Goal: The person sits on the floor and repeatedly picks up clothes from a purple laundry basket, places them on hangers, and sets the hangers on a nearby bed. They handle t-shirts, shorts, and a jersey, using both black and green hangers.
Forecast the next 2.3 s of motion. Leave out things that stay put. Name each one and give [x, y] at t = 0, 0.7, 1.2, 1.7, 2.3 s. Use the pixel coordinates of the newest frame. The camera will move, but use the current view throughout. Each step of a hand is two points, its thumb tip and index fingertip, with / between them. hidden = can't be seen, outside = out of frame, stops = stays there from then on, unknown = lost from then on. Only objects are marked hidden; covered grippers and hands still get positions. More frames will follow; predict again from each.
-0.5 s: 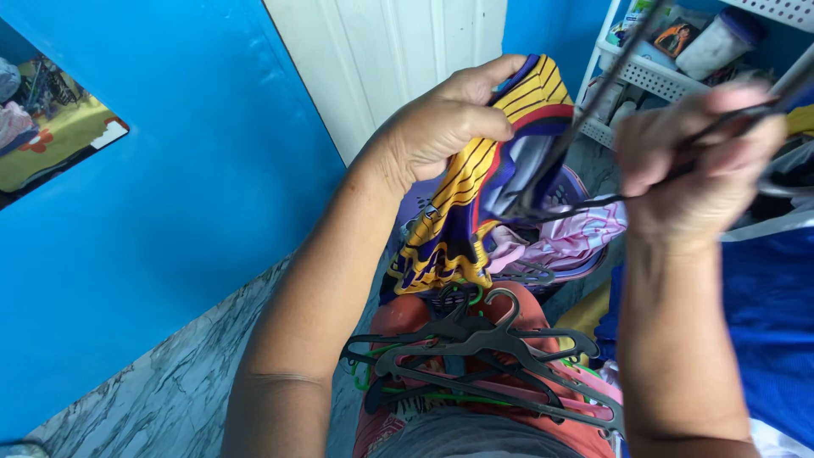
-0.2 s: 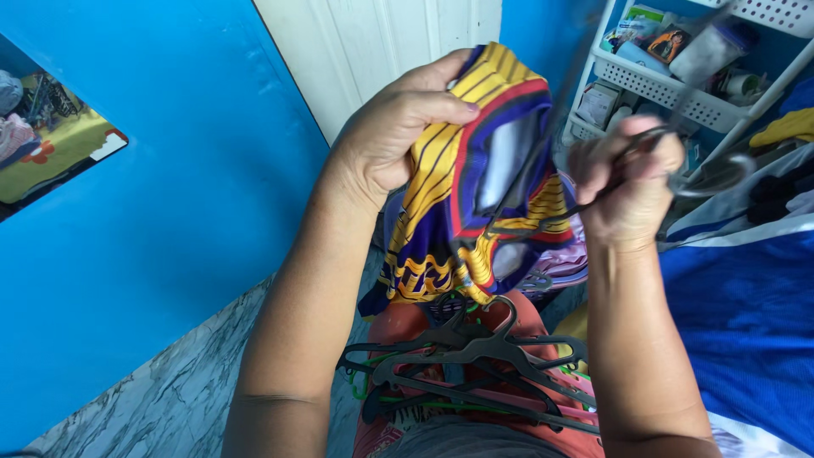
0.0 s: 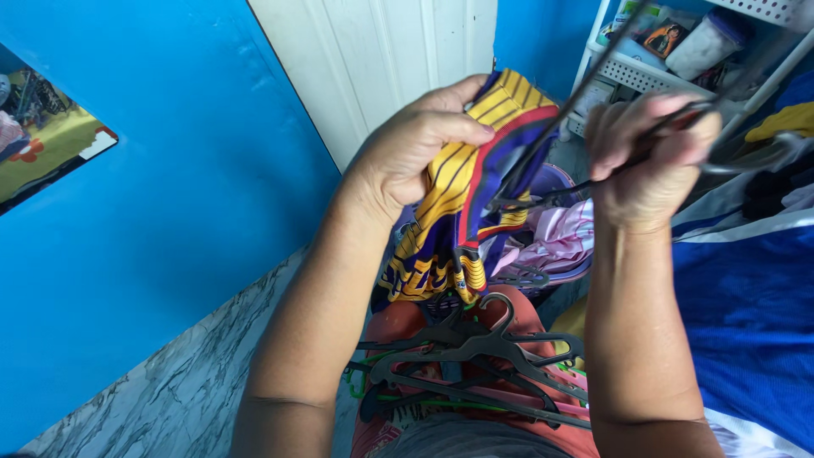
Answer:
yellow and purple basketball jersey: [455, 197] [470, 207] [475, 227] [492, 211] [592, 163]
black plastic hanger: [655, 137] [591, 185] [629, 169] [618, 158] [684, 58]
left hand: [486, 130]/[522, 78] [484, 162]/[505, 121] [430, 137]/[442, 103] [434, 97]/[427, 12] [432, 210]/[428, 180]
right hand: [684, 161]/[638, 135] [598, 182]/[536, 203] [659, 144]/[616, 194] [586, 150]/[593, 173] outside

